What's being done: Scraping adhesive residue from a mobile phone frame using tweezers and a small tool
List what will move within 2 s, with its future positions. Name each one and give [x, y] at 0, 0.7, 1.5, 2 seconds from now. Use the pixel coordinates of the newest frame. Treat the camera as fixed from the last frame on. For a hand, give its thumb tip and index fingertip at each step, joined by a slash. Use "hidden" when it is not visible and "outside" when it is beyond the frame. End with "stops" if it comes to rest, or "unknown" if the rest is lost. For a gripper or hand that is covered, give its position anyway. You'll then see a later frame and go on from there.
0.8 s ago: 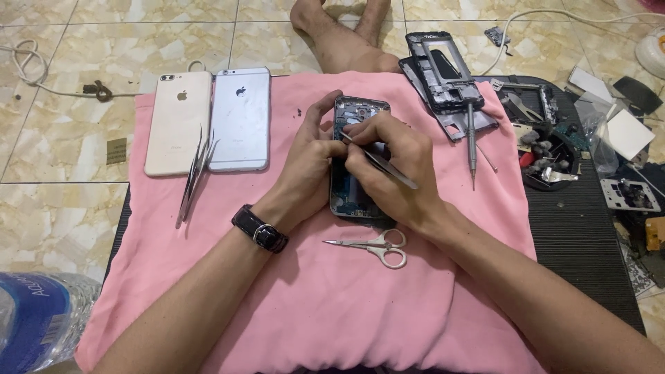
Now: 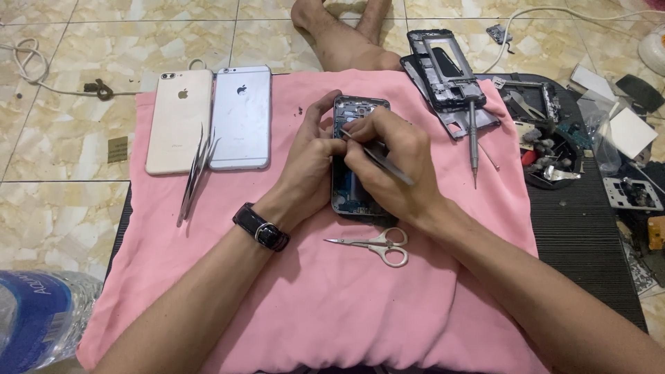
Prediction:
metal tweezers: [380, 160] [390, 159] [396, 144] [404, 137]
left hand: [351, 159]/[338, 85] [353, 151]/[337, 82] [332, 141]/[327, 80] [332, 138]/[327, 76]
right hand: [350, 142]/[354, 141] [352, 138]/[356, 134] [362, 139]/[366, 129] [368, 130]/[372, 122]

